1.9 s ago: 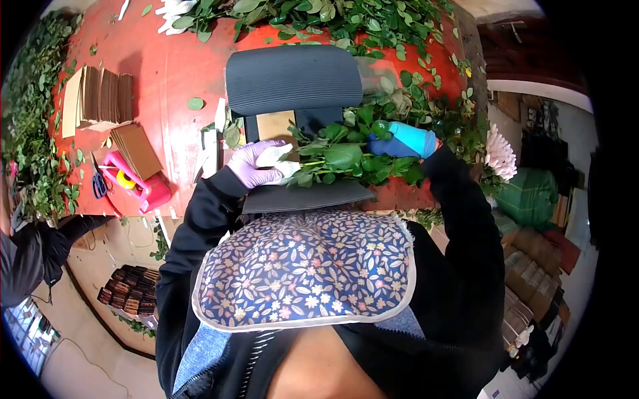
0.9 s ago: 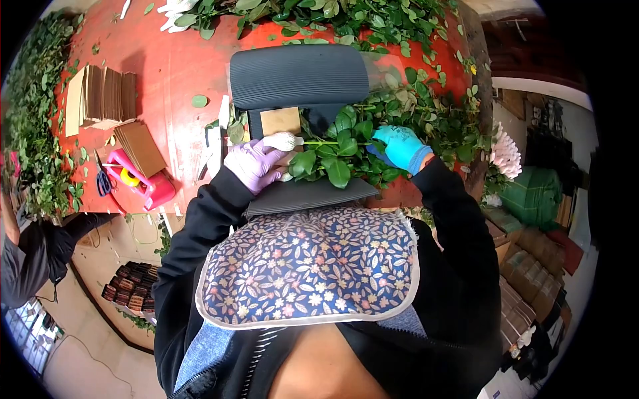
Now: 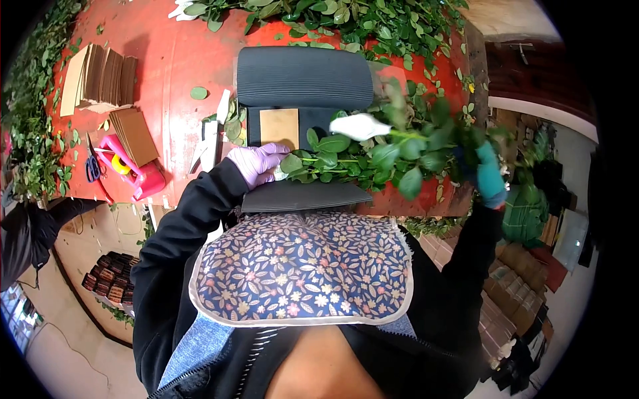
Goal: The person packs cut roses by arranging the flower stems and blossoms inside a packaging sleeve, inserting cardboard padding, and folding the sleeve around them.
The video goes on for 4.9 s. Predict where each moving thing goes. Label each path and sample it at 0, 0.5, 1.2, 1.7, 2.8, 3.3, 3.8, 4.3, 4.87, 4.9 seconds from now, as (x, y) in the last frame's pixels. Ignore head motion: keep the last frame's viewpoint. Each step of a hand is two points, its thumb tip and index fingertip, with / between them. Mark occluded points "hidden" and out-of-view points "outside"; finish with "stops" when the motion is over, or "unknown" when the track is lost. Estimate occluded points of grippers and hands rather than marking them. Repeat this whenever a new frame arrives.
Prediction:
long-stemmed cream rose: (419, 140) (344, 148) stops
long-stemmed peach rose: hidden hidden hidden outside (351, 152) (338, 147) (345, 141) stops
long-stemmed pale pink rose: hidden hidden hidden hidden hidden hidden hidden (346, 19) (364, 63) (363, 65)
white mesh bud sleeve: (357, 126) (283, 147) hidden hidden hidden hidden hidden hidden hidden hidden
white mesh bud sleeve: hidden hidden hidden outside (287, 163) (280, 137) (270, 135) stops
white mesh bud sleeve: hidden hidden hidden hidden hidden hidden hidden (276, 9) (287, 62) (286, 65)
left hand: (271, 174)/(286, 158) (269, 175)/(277, 161) (271, 174)/(280, 164) (283, 184)/(289, 175) (296, 191)/(309, 162) (279, 188)/(295, 157) (278, 191)/(296, 163) (282, 196)/(297, 164) (279, 183)/(298, 152) (279, 183)/(298, 150)
right hand: (473, 136)/(459, 125) (365, 153)/(370, 148) outside outside (372, 152)/(353, 137) (354, 153)/(356, 148) (338, 28)/(325, 5) (385, 38)/(378, 24) (408, 82)/(391, 58) (406, 83)/(389, 59)

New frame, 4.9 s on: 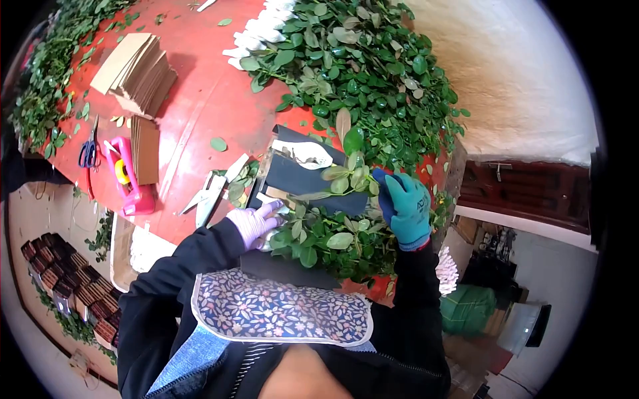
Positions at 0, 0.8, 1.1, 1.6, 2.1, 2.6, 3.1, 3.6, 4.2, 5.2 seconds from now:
long-stemmed peach rose: (324, 225) (324, 225) (324, 225) (324, 225) (324, 225) (324, 225) (324, 225) (316, 201) (313, 202) (303, 193)
long-stemmed pale pink rose: (359, 172) (320, 203) (317, 201) (314, 196) (314, 202) (318, 201) (313, 199) stops
white mesh bud sleeve: (270, 201) (270, 201) (270, 201) (270, 201) (270, 201) (270, 201) (280, 197) (289, 193) hidden hidden
white mesh bud sleeve: (305, 153) (274, 187) (280, 183) (285, 185) (288, 187) (291, 189) hidden hidden hidden hidden
left hand: (257, 240)/(282, 219) (259, 236)/(277, 213) (262, 231)/(278, 207) (271, 233)/(285, 209) (275, 235)/(291, 214) (282, 182)/(278, 181) (280, 196)/(278, 192) (268, 187)/(268, 191) (288, 221)/(290, 219) (180, 240)/(190, 230)
right hand: (384, 191)/(380, 173) (338, 217)/(332, 202) (337, 214)/(331, 200) (311, 206)/(313, 192) (318, 209)/(320, 205) (323, 208)/(322, 199) (322, 209)/(318, 199) (318, 207)/(319, 197) stops

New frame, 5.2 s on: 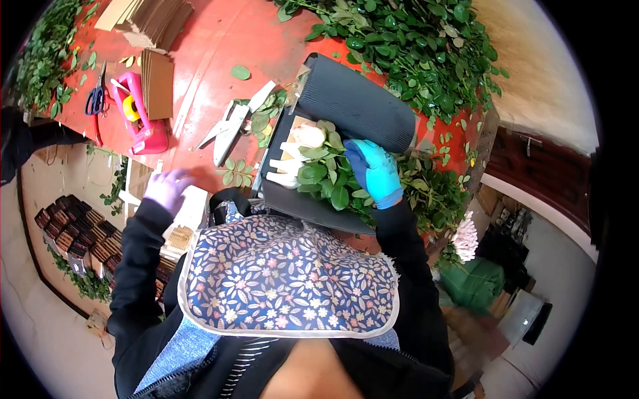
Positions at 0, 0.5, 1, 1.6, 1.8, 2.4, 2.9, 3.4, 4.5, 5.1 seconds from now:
long-stemmed peach rose: (341, 149) (346, 152) (342, 149) (340, 141) (339, 142) (343, 141) (343, 139) (345, 133) stops
left hand: (179, 193)/(190, 180) (307, 149)/(314, 133) (318, 155)/(320, 132) (318, 160)/(323, 143) (313, 152)/(316, 140) (307, 158)/(307, 154) (206, 155)/(202, 149) (312, 147)/(313, 140) (316, 145)/(321, 120) (319, 148)/(311, 142)
right hand: (350, 153)/(348, 143) (350, 160)/(354, 139) (334, 154)/(334, 148) (338, 146)/(338, 140) (335, 146)/(335, 141) (341, 149)/(344, 135) (340, 148)/(343, 133) (341, 144)/(342, 128) (340, 139)/(337, 133) (343, 138)/(336, 122)

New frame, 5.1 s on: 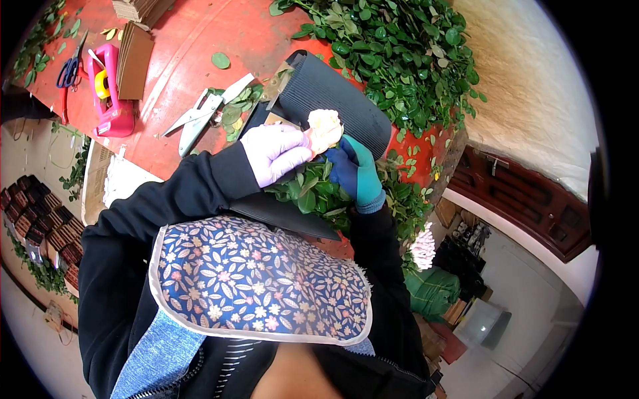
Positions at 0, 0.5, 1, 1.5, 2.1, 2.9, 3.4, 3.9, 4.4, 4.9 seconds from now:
long-stemmed peach rose: (334, 143) (333, 143) (333, 144) (332, 144) (327, 145) (314, 148) (304, 161) (305, 163) (309, 164) (311, 166)
loose pale pink petals: (308, 143) (296, 143) hidden hidden hidden hidden (137, 148) stops
left hand: (309, 157)/(302, 149) (308, 152)/(304, 136) (308, 152)/(313, 142) (307, 149)/(311, 138) (311, 160)/(305, 155) (167, 154)/(176, 140) (274, 166)/(294, 126) (280, 148)/(282, 144) (283, 182)/(296, 151) (285, 167)/(289, 158)
right hand: (329, 150)/(324, 134) (326, 153)/(323, 146) (325, 152)/(320, 133) (323, 154)/(324, 146) (319, 149)/(318, 141) (313, 152)/(315, 140) (306, 167)/(305, 155) (300, 175)/(305, 142) (303, 169)/(308, 143) (304, 175)/(310, 152)

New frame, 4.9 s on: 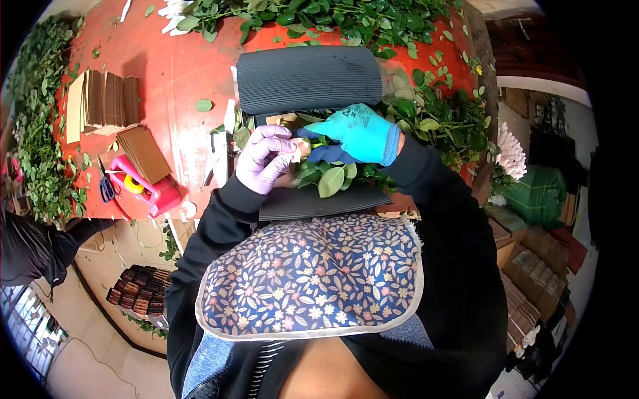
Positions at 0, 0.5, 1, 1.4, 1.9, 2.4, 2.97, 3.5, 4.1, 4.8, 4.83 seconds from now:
long-stemmed peach rose: (318, 146) (316, 145) (312, 127) (320, 139) (322, 142) (318, 144) (323, 147) (342, 128) (334, 125) (304, 116) (304, 116)
single pale petal: hidden hidden hidden hidden hidden hidden (316, 128) outside (380, 9) stops
left hand: (295, 162)/(292, 152) (302, 156)/(299, 148) (295, 174)/(300, 171) (272, 173)/(260, 140) (282, 150)/(288, 138) (288, 149)/(292, 138) (291, 154)/(294, 143) (283, 145)/(286, 134) (276, 149)/(283, 129) (283, 163)/(288, 143) (282, 162)/(287, 144)
right hand: (313, 160)/(310, 134) (317, 155)/(312, 134) (307, 138)/(300, 114) (312, 149)/(301, 125) (311, 152)/(301, 116) (305, 154)/(307, 133) (312, 129)/(311, 123) (364, 105)/(361, 67) (325, 132)/(316, 116) (298, 123)/(296, 112) (299, 123)/(298, 113)

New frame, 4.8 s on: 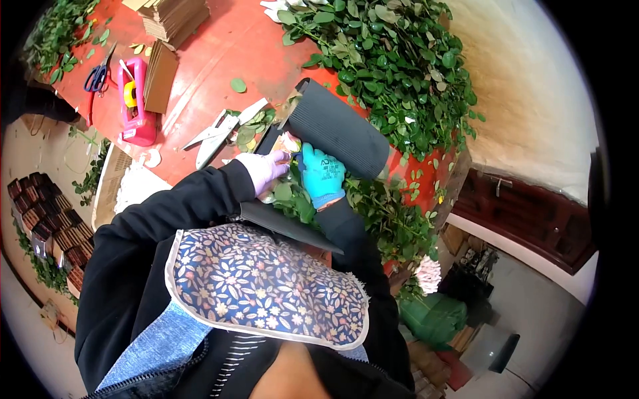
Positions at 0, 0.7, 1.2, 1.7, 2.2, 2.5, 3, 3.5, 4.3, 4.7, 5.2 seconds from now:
long-stemmed peach rose: (300, 155) (308, 156) (326, 169) stops
white mesh bud sleeve: hidden (281, 167) (284, 171) (283, 172) (277, 171) (277, 170) (252, 154) hidden hidden hidden hidden
white mesh bud sleeve: hidden (269, 182) (269, 182) (269, 182) (269, 182) (269, 182) (269, 182) (265, 183) (241, 189) (242, 198) (222, 194)
white mesh bud sleeve: hidden (262, 195) (262, 195) (262, 195) (262, 195) (262, 195) (262, 195) (262, 195) (262, 195) (261, 194) (244, 179)
left hand: (273, 178)/(286, 167) (269, 146)/(282, 144) (272, 171)/(270, 162) (270, 172)/(272, 163) (260, 165)/(255, 165) (262, 173)/(262, 161) (232, 155)/(231, 153) (257, 180)/(251, 171) (240, 178)/(247, 177) (255, 193)/(248, 189) (229, 177)/(227, 179)
right hand: (302, 157)/(307, 150) (307, 164)/(311, 152) (303, 184)/(305, 184) (308, 189)/(308, 185) (307, 187)/(305, 185) (308, 186)/(305, 182) (306, 188)/(304, 185) (296, 202)/(298, 202) (294, 207)/(293, 203) (283, 207)/(288, 203) (282, 209)/(289, 210)

